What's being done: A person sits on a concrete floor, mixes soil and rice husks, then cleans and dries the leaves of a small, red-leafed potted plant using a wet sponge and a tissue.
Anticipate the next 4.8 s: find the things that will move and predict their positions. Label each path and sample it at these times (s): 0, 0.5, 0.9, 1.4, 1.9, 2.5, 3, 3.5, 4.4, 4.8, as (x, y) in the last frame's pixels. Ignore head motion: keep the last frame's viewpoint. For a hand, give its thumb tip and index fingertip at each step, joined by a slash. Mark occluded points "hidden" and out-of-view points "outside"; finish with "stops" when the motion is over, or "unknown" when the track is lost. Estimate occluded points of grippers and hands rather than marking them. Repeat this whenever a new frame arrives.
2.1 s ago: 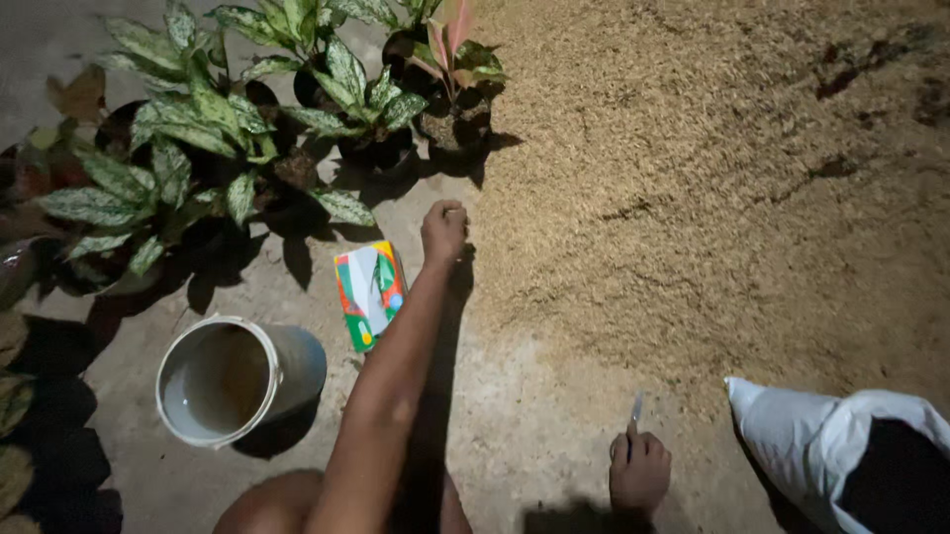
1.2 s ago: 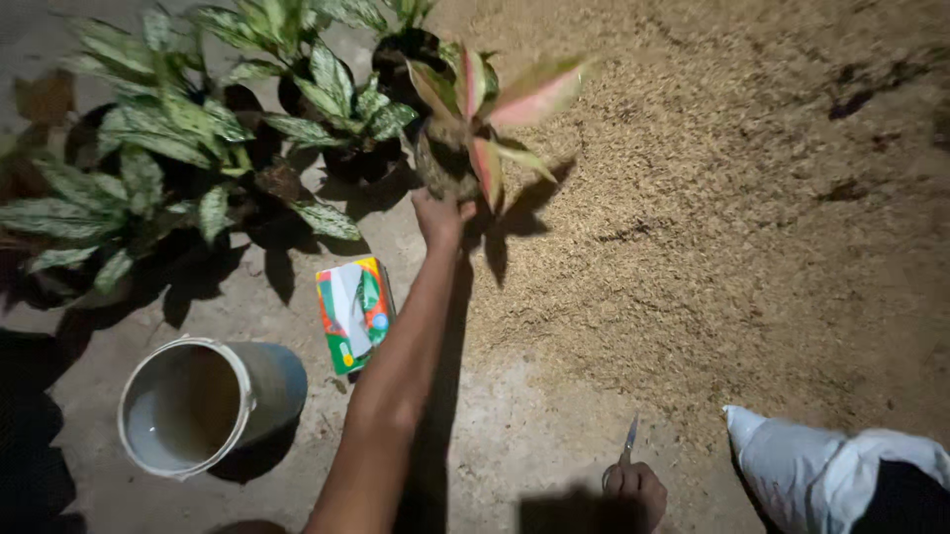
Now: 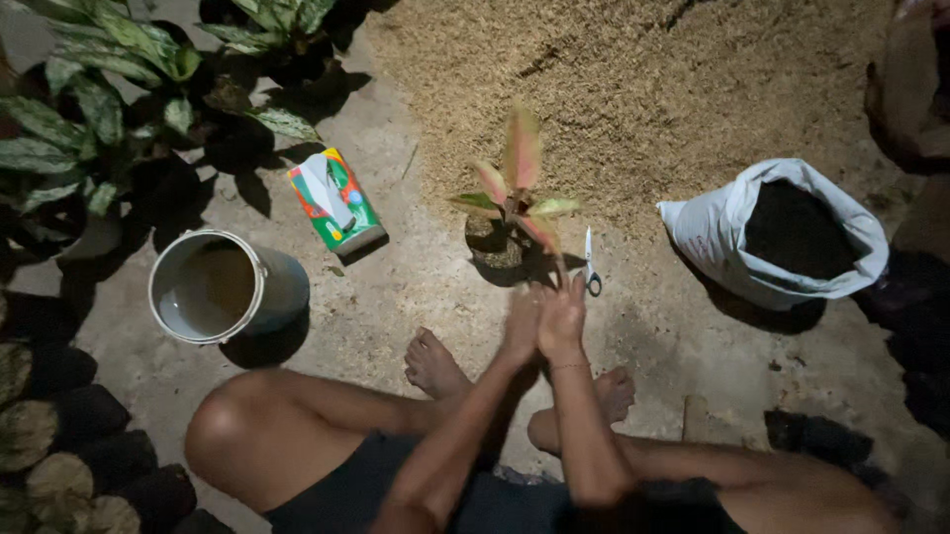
red-leafed potted plant: (508, 225) (505, 227) (472, 227) stops
small black-handled scissors: (591, 267) (591, 267) (591, 259) (600, 288) (607, 293) stops
left hand: (562, 296)/(565, 278) (477, 244)/(474, 251) (455, 264)/(455, 263) (457, 262)/(452, 264) (529, 302)/(528, 303) (512, 298)/(511, 302) (526, 324)/(522, 325) (522, 322)/(519, 327) (530, 314)/(529, 315) (537, 319)/(534, 318)
right hand: (569, 283)/(563, 283) (520, 263)/(517, 282) (585, 269)/(600, 263) (600, 290)/(605, 293) (798, 231)/(811, 223) (742, 250)/(756, 202) (773, 208)/(796, 184) (612, 98)/(623, 66) (612, 170)/(596, 151) (756, 242)/(774, 211)

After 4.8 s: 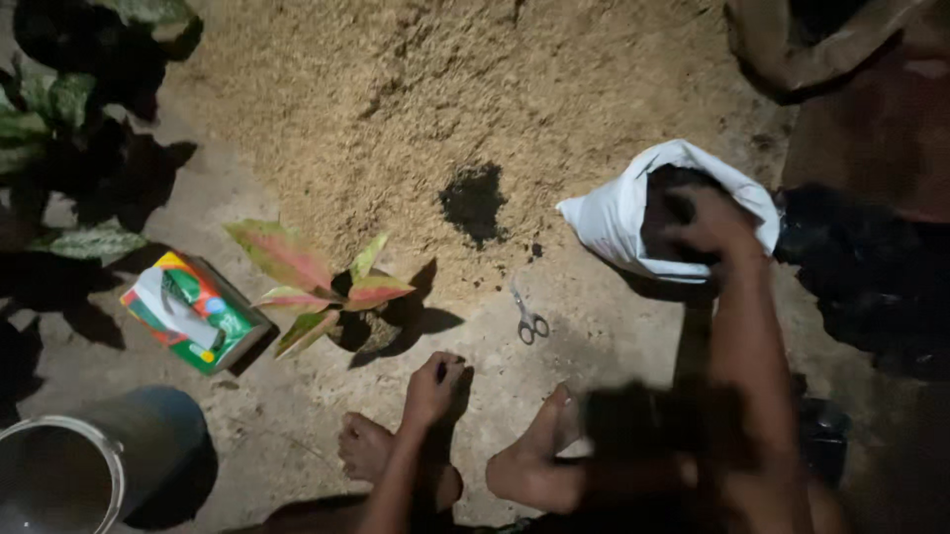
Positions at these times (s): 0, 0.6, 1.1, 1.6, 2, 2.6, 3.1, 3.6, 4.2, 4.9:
small black-handled scissors: (527, 316) (527, 316) (527, 316) (527, 316) (527, 316) (527, 316) (569, 347) hidden hidden hidden
left hand: (460, 372)/(458, 367) (459, 375)/(457, 373) (467, 378)/(463, 376) (447, 196)/(408, 212) (465, 196)/(449, 214) (436, 228)/(418, 225) (441, 245)/(420, 261) (469, 216)/(437, 226) (466, 212)/(449, 216) (476, 190)/(441, 215)
right hand: (653, 236)/(662, 195) (646, 223)/(649, 195) (485, 207)/(487, 174) (481, 182)/(536, 178) (485, 183)/(493, 167) (517, 252)/(528, 235) (570, 333)/(575, 340) (485, 227)/(503, 197) (478, 214)/(469, 184) (470, 211)/(499, 192)

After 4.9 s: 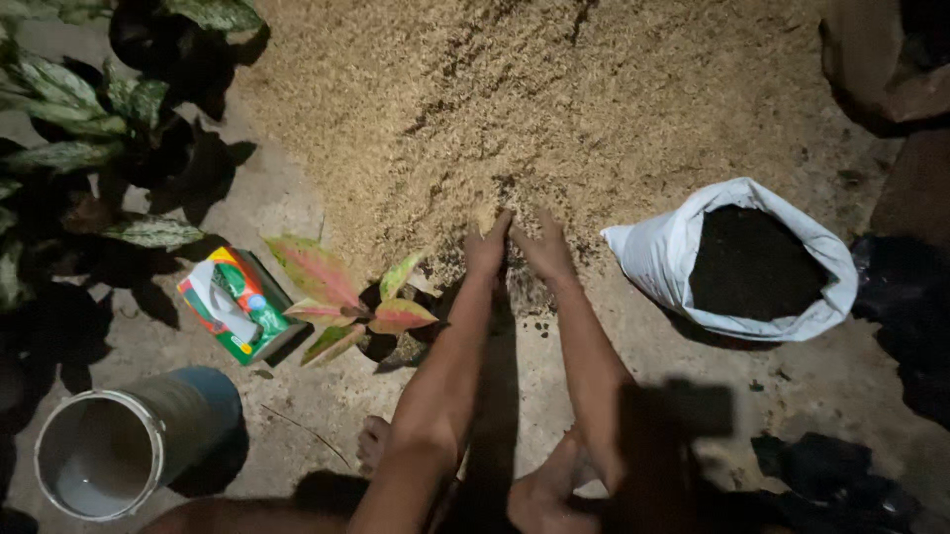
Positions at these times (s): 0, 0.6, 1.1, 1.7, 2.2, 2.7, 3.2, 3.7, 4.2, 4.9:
left hand: (514, 206)/(479, 225) (465, 214)/(463, 241) (473, 248)/(449, 245) (494, 251)/(511, 263) (447, 347)/(451, 346) (473, 357)/(469, 349) (477, 274)/(457, 259) (497, 312)/(485, 302) (484, 309)/(472, 299) (502, 240)/(506, 235)
right hand: (507, 226)/(541, 207) (527, 215)/(534, 190) (541, 250)/(554, 211) (514, 236)/(534, 215) (499, 302)/(525, 249) (474, 290)/(461, 274) (661, 254)/(642, 234) (664, 271)/(696, 207) (699, 244)/(714, 221) (519, 260)/(511, 219)

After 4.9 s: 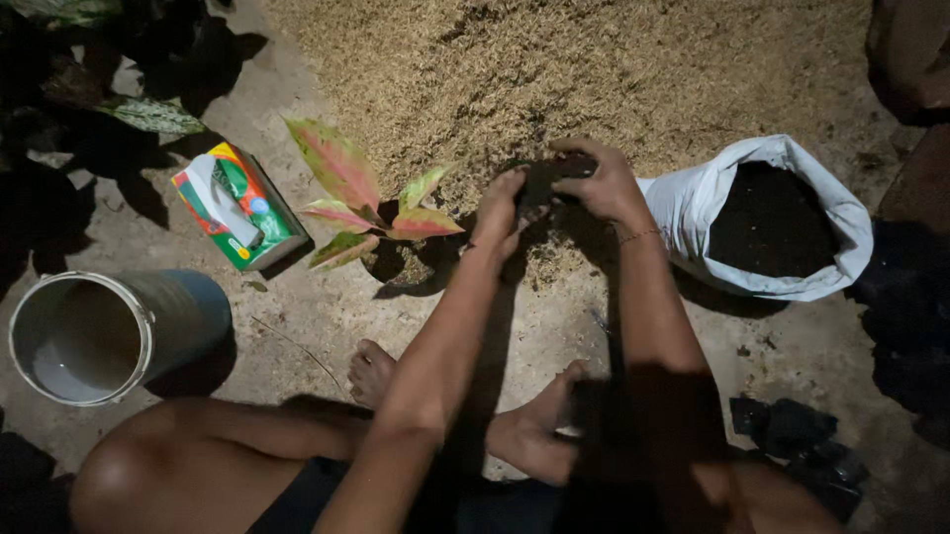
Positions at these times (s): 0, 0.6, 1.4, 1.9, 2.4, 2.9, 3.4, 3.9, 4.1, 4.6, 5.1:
left hand: (530, 170)/(532, 168) (550, 169)/(522, 177) (528, 161)/(495, 160) (517, 186)/(497, 205) (484, 269)/(479, 273) (401, 283)/(374, 280) (404, 284)/(386, 273) (398, 282)/(382, 274) (404, 278)/(384, 271) (386, 283)/(382, 267) (397, 278)/(402, 276)
right hand: (547, 190)/(545, 146) (521, 187)/(548, 179) (543, 176)/(562, 149) (532, 188)/(557, 174) (519, 261)/(536, 207) (501, 266)/(517, 230) (420, 270)/(428, 248) (425, 292)/(431, 298) (420, 293)/(427, 300) (424, 291)/(434, 266) (479, 270)/(510, 228)

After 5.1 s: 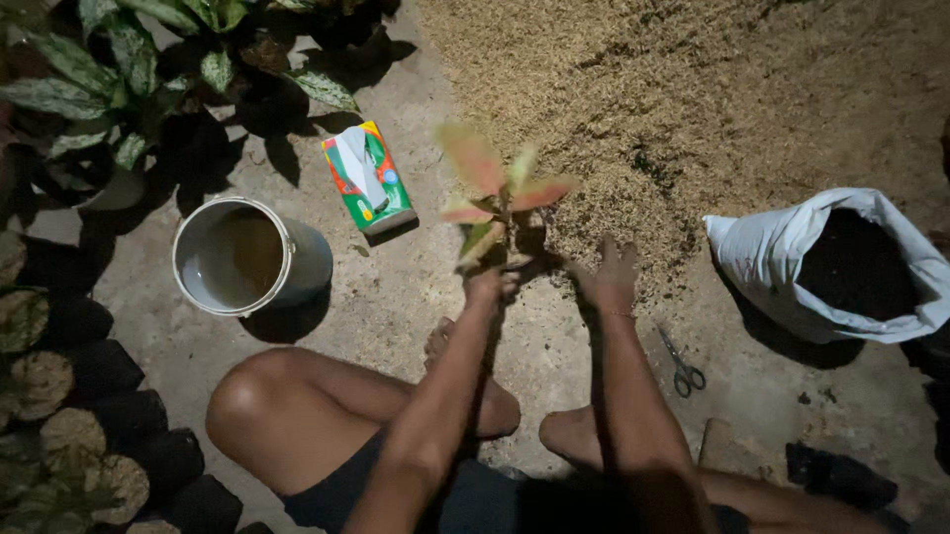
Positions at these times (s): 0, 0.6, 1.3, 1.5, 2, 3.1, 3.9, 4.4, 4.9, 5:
red-leafed potted plant: (506, 225) (515, 226) (521, 228) (522, 228) (491, 233) (521, 224) (530, 204) (522, 210) (520, 232) (518, 233)
left hand: (502, 258)/(501, 260) (490, 266)/(488, 259) (504, 265)/(492, 266) (505, 253)/(503, 259) (513, 278)/(498, 268) (532, 176)/(508, 180) (572, 269)/(567, 228) (548, 242)/(515, 212) (501, 205)/(486, 209) (502, 204)/(489, 213)
right hand: (574, 266)/(607, 234) (574, 274)/(591, 251) (518, 303)/(523, 273) (504, 296)/(536, 284) (598, 249)/(599, 232) (598, 248)/(636, 196) (506, 229)/(505, 224) (497, 231)/(500, 219) (570, 260)/(594, 219) (576, 269)/(582, 225)

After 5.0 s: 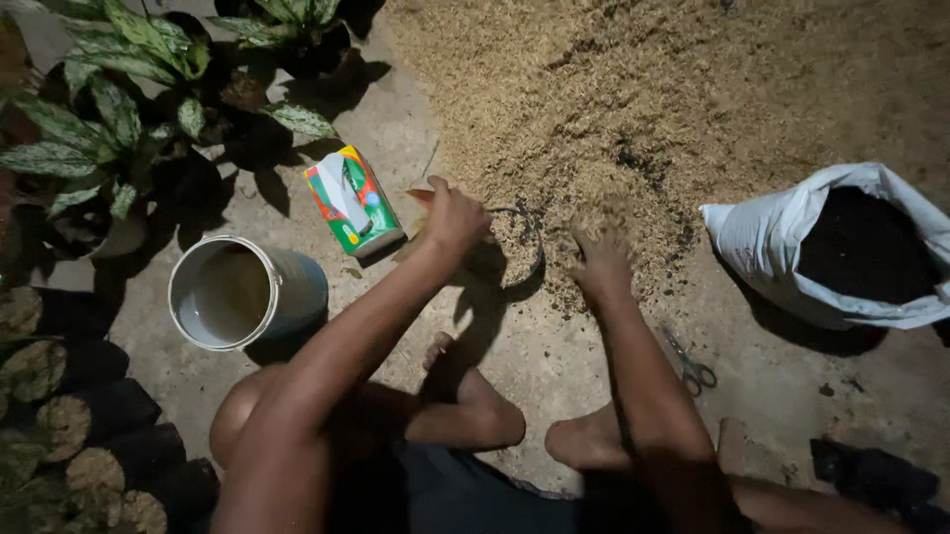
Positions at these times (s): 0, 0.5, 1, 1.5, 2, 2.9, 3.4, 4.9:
red-leafed potted plant: (497, 245) (496, 247) (496, 245) (497, 243) (497, 242) (509, 237) (502, 245) (527, 247)
left hand: (482, 215)/(471, 225) (463, 220)/(461, 230) (460, 220)/(462, 225) (463, 223)/(465, 227) (469, 217)/(469, 226) (476, 237)/(484, 231) (480, 232)/(492, 219) (429, 184)/(437, 178)
right hand: (567, 273)/(570, 228) (523, 257)/(531, 223) (521, 301)/(524, 274) (535, 284)/(533, 265) (523, 255)/(524, 245) (534, 208)/(529, 192) (562, 262)/(566, 224) (535, 313)/(551, 299)

